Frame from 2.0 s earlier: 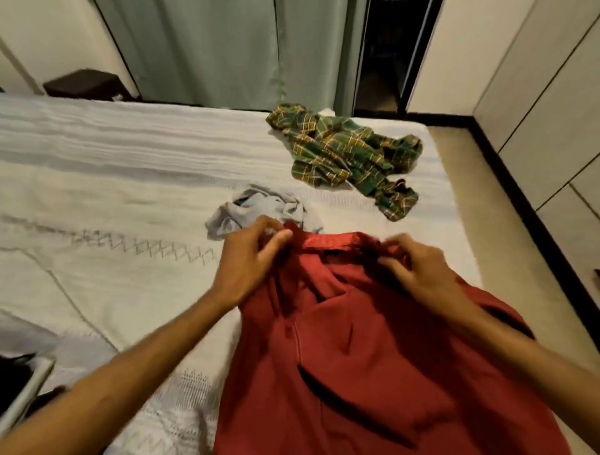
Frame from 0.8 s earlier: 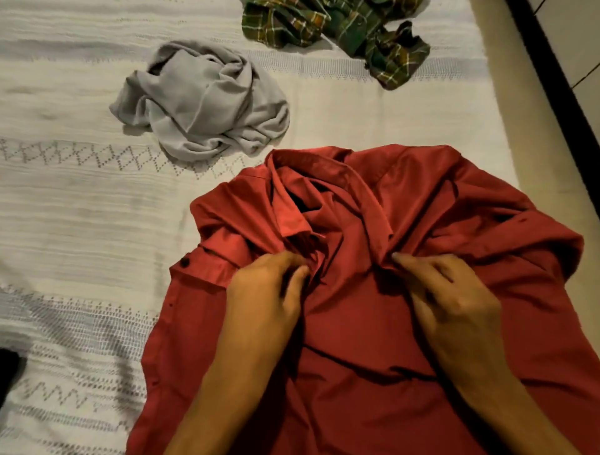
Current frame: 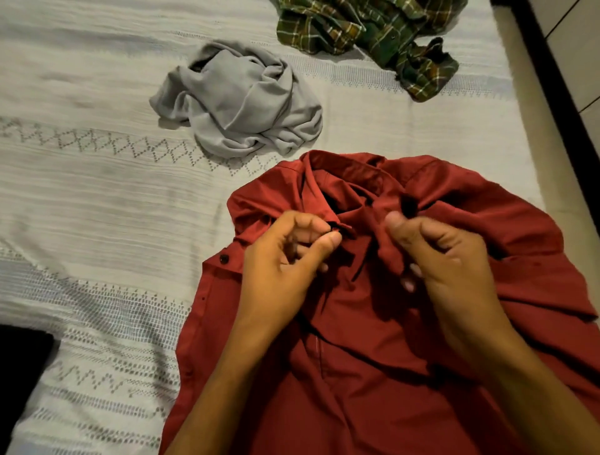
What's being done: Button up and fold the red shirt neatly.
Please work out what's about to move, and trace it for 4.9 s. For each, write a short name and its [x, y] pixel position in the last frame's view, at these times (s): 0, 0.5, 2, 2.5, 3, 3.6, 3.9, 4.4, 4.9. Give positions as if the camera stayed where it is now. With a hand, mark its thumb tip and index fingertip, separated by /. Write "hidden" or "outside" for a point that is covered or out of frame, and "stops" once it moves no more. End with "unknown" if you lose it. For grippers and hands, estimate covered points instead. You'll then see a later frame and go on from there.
red button-up shirt: [370, 324] [396, 360] outside outside [387, 406] [370, 401] [366, 402] [400, 453] outside
left hand: [335, 236]/[326, 234] [307, 244]/[297, 242] outside outside/[242, 415] [297, 369]/[267, 335] [260, 232]/[261, 228] [270, 289]/[270, 264] [200, 408]/[179, 390] outside
right hand: [394, 221]/[398, 260] [443, 230]/[458, 235] outside outside [341, 327]/[340, 323] [281, 230]/[269, 296] [319, 208]/[318, 248] [441, 35]/[437, 115] outside/[559, 42]

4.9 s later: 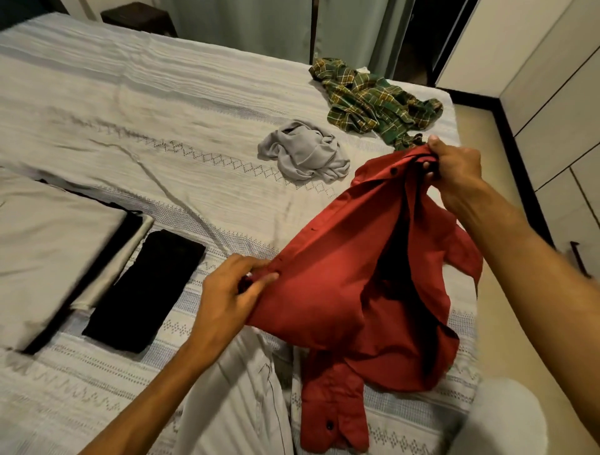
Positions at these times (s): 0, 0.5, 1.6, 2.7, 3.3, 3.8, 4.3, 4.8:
red button-up shirt: [370, 277] [388, 308] [390, 340] [393, 332] [392, 332] [392, 333] [388, 335] [387, 334]
left hand: [276, 276]/[270, 271] [278, 368]/[282, 346] [321, 438]/[312, 448] [355, 435]/[351, 409] [341, 423]/[339, 403] [347, 432]/[350, 411] [358, 431]/[358, 412] [358, 426]/[357, 399]
right hand: [427, 139]/[426, 154] [429, 363]/[436, 324] [348, 419]/[327, 406] [384, 400]/[372, 391] [394, 448]/[398, 443] [408, 425]/[397, 425] [373, 433]/[377, 434] [364, 431]/[368, 426]

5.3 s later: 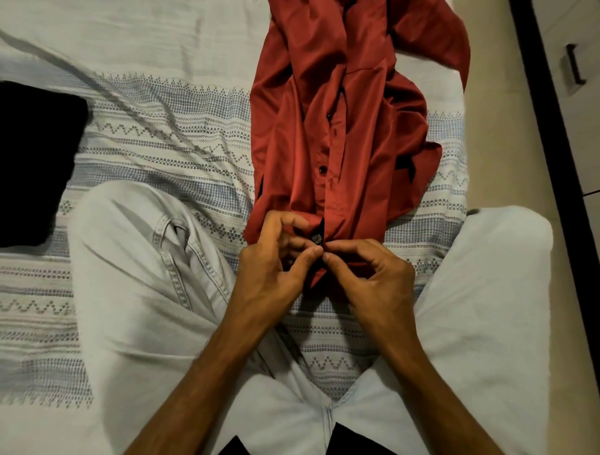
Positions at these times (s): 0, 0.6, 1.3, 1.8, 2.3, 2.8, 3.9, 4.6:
red button-up shirt: [344, 131] [348, 132] [352, 129] [351, 129] [350, 129] [343, 136] [344, 118] [345, 104]
left hand: [319, 249]/[306, 224] [316, 252]/[333, 219] [340, 253]/[346, 242] [335, 244]/[344, 240] [335, 250]/[335, 234] [320, 166]/[304, 175] [346, 181]/[340, 165] [288, 90]/[282, 96]
right hand: [328, 256]/[330, 243] [333, 253]/[335, 239] [357, 250]/[356, 241] [362, 256]/[351, 238] [373, 197]/[369, 196] [335, 185]/[344, 181] [383, 162]/[379, 150] [387, 143]/[392, 132]

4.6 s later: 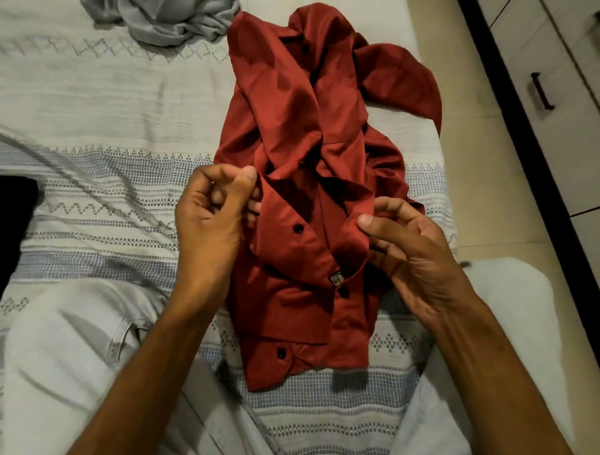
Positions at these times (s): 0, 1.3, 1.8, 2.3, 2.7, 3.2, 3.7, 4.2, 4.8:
left hand: [249, 172]/[243, 179] [286, 247]/[302, 232] [310, 250]/[295, 234] [314, 268]/[302, 258] [286, 209]/[279, 206] [312, 230]/[312, 230] [298, 208]/[302, 211] [268, 199]/[271, 204] [310, 221]/[310, 221]
right hand: [364, 223]/[369, 205] [358, 230]/[363, 209] [368, 227]/[374, 210] [364, 223]/[370, 214] [358, 231]/[372, 212] [328, 233]/[345, 230] [374, 206]/[390, 204] [388, 208]/[402, 209] [338, 220]/[355, 218]

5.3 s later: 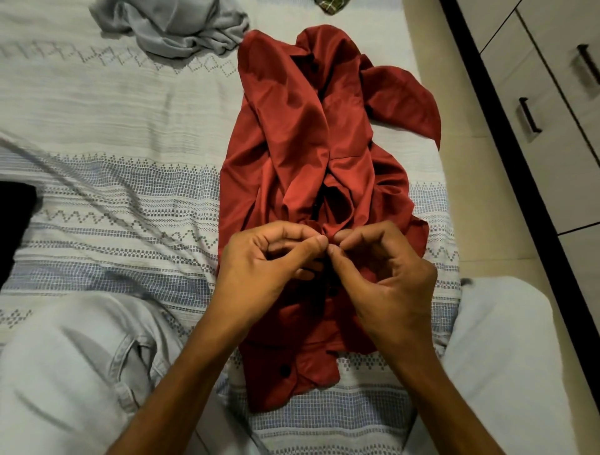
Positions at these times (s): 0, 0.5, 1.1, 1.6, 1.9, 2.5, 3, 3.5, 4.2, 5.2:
red button-up shirt: [317, 204] [317, 205] [320, 204] [325, 208] [323, 211] [327, 212] [336, 215] [347, 225] [336, 219] [327, 235]
left hand: [318, 242]/[319, 240] [315, 236]/[327, 251] [330, 251]/[339, 244] [312, 226]/[319, 226] [314, 240]/[321, 224] [311, 251]/[316, 214] [351, 333]/[342, 290] [399, 347]/[364, 279] [397, 333]/[397, 292] [306, 311]/[287, 257]
right hand: [334, 250]/[347, 244] [332, 257]/[332, 249] [359, 254]/[345, 252] [379, 305]/[377, 285] [415, 349]/[415, 317] [436, 288]/[414, 306] [414, 309]/[410, 290] [459, 327]/[422, 318] [452, 327]/[432, 312] [344, 290]/[369, 298]

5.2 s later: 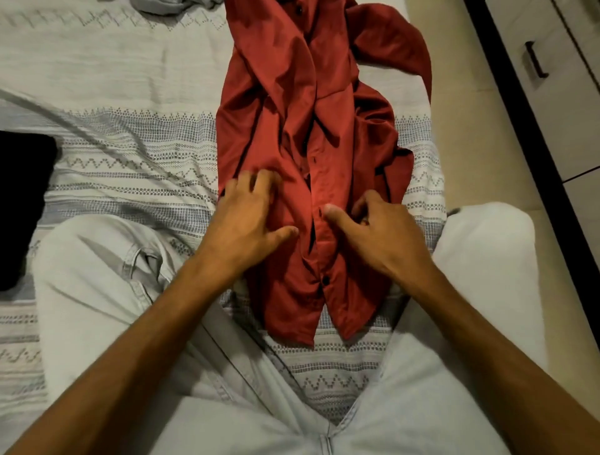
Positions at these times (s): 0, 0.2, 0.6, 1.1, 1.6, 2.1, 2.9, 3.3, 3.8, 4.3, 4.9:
left hand: [299, 231]/[280, 186] [325, 234]/[317, 180] [310, 213]/[286, 162] [337, 272]/[343, 223] [345, 296]/[352, 262] [361, 273]/[341, 282] [352, 271]/[340, 275] [351, 273]/[339, 275] [348, 228]/[342, 192] [359, 236]/[340, 220] [344, 214]/[334, 212]
right hand: [330, 206]/[356, 218] [343, 201]/[353, 220] [368, 187]/[378, 221] [386, 186]/[391, 215] [374, 203]/[378, 207] [323, 230]/[334, 204] [349, 208]/[346, 204] [355, 201]/[350, 194] [371, 197]/[375, 190] [364, 211]/[366, 202] [388, 197]/[390, 176]

